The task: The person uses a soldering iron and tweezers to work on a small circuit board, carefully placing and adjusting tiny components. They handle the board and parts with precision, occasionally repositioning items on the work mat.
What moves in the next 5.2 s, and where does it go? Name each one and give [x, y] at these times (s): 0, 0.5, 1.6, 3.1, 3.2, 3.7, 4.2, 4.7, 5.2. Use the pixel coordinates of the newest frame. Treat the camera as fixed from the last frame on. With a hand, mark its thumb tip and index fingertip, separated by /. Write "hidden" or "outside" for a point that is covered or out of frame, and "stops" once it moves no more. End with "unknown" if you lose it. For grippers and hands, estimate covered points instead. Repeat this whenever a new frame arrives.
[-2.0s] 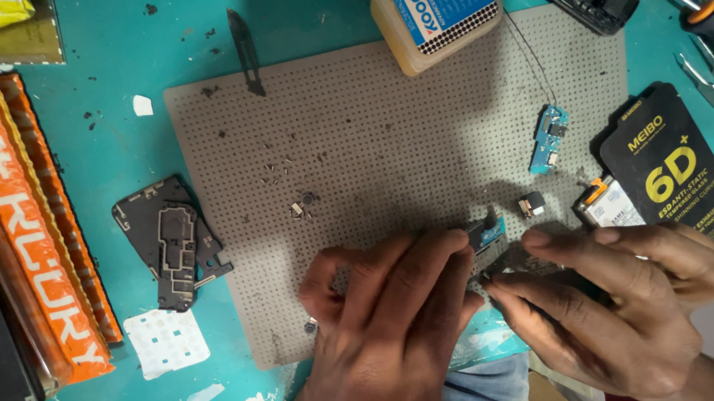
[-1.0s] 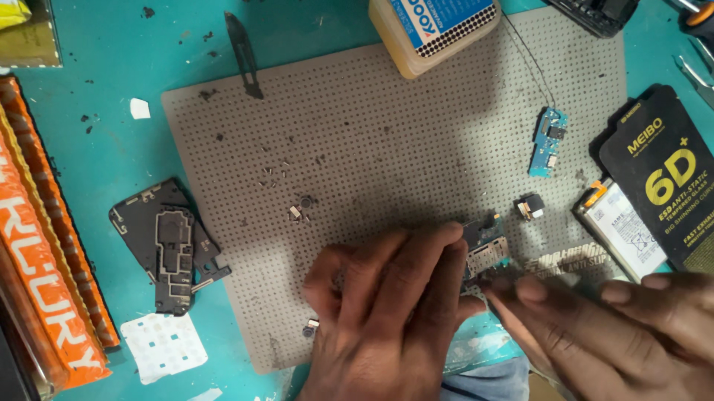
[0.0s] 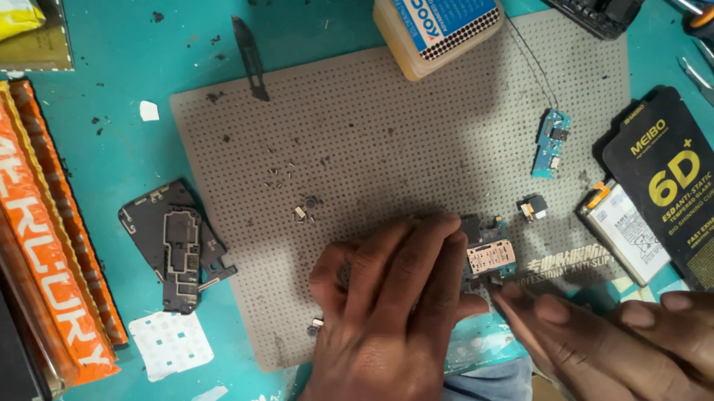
blue phone motherboard with metal shield: [479, 250] [480, 252] [488, 248] [490, 245] [491, 245] [483, 251] [483, 256] [480, 267] [477, 267]
left hand: [485, 315]/[450, 247] [487, 316]/[454, 247] [475, 304]/[461, 242] [483, 307]/[472, 279] [481, 311]/[469, 284] [479, 314]/[465, 284] [467, 316]/[455, 285] [466, 337]/[464, 298] [469, 327]/[463, 295]
right hand: [544, 336]/[540, 332] [539, 341]/[533, 328] [526, 326]/[521, 310] [536, 334]/[521, 313] [537, 336]/[521, 317] [542, 356]/[524, 327] [526, 317]/[516, 302] [499, 328]/[514, 307] [496, 325]/[511, 286]

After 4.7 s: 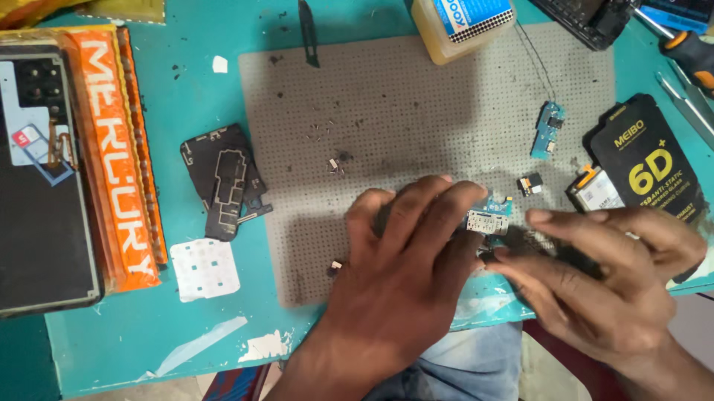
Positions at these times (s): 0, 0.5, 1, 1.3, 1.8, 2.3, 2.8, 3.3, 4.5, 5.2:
blue phone motherboard with metal shield: [482, 218] [480, 216] [476, 218] [489, 236] [505, 266] [505, 279] [509, 257] [490, 228] [480, 213] [468, 184]
metal tweezers: [689, 102] [689, 102] [689, 102] [689, 102] [689, 102] [689, 102] [689, 102] [689, 102] hidden [606, 344]
left hand: [468, 270]/[468, 236] [471, 261]/[468, 234] [472, 260]/[475, 229] [461, 268]/[480, 212] [470, 288]/[496, 228] [481, 305]/[500, 250] [479, 293]/[488, 241] [468, 270]/[476, 221] [459, 261]/[463, 211] [453, 235]/[456, 204]
right hand: [495, 282]/[510, 257] [493, 275]/[508, 236] [490, 290]/[514, 229] [501, 299]/[550, 218] [597, 292]/[633, 259] [618, 302]/[638, 284] [623, 266]/[644, 246] [668, 196]/[691, 175] unknown

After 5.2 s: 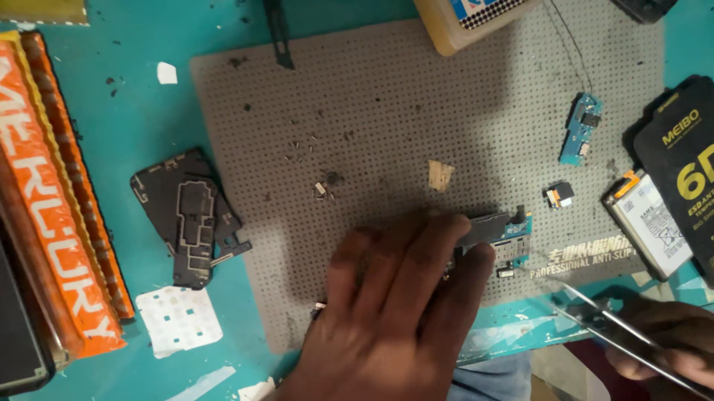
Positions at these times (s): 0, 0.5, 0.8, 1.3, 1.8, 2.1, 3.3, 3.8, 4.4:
blue phone motherboard with metal shield: [491, 236] [502, 234] [509, 233] [508, 234] [510, 230] [510, 227] [503, 226] [501, 222] [499, 221]
metal tweezers: [625, 336] [588, 332] [585, 335] [585, 335] [590, 332] [590, 331] [594, 333] [599, 333] [601, 332]
left hand: [473, 305]/[475, 258] [489, 301]/[487, 269] [491, 298]/[491, 271] [493, 293]/[491, 270] [492, 286]/[491, 264] [495, 287]/[493, 260] [490, 284]/[486, 257] [486, 283]/[484, 253] [486, 278]/[483, 251]
right hand: [649, 352]/[623, 329] [634, 343]/[619, 313] [621, 350]/[602, 327] [611, 343]/[600, 325] [615, 339]/[599, 318] stops

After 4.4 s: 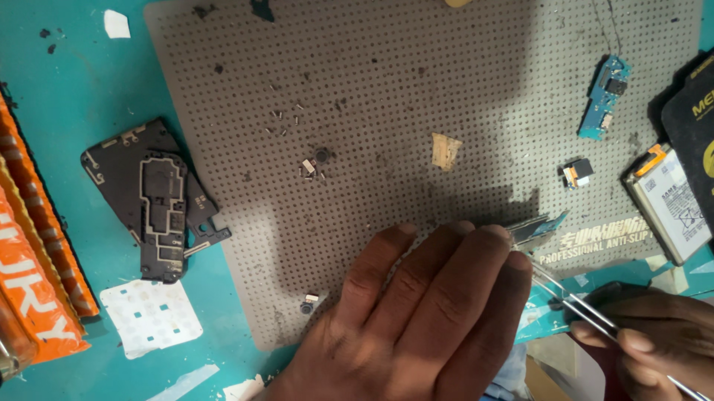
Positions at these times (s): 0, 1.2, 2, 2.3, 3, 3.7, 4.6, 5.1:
metal tweezers: [597, 321] [600, 322] [601, 324] [596, 323] [601, 321] [608, 322] [609, 324] [662, 361]
left hand: [509, 296]/[507, 266] [507, 294]/[507, 265] [507, 304]/[509, 268] [503, 311]/[506, 270] [506, 306]/[505, 264] [507, 298]/[507, 259] [509, 295]/[508, 256] [501, 299]/[505, 260]
right hand: [622, 331]/[604, 311] [626, 333]/[609, 312] [629, 339]/[612, 314] [626, 340]/[609, 319] [630, 336]/[614, 314] [631, 328]/[615, 315] [631, 329]/[617, 314] [630, 331]/[619, 321]

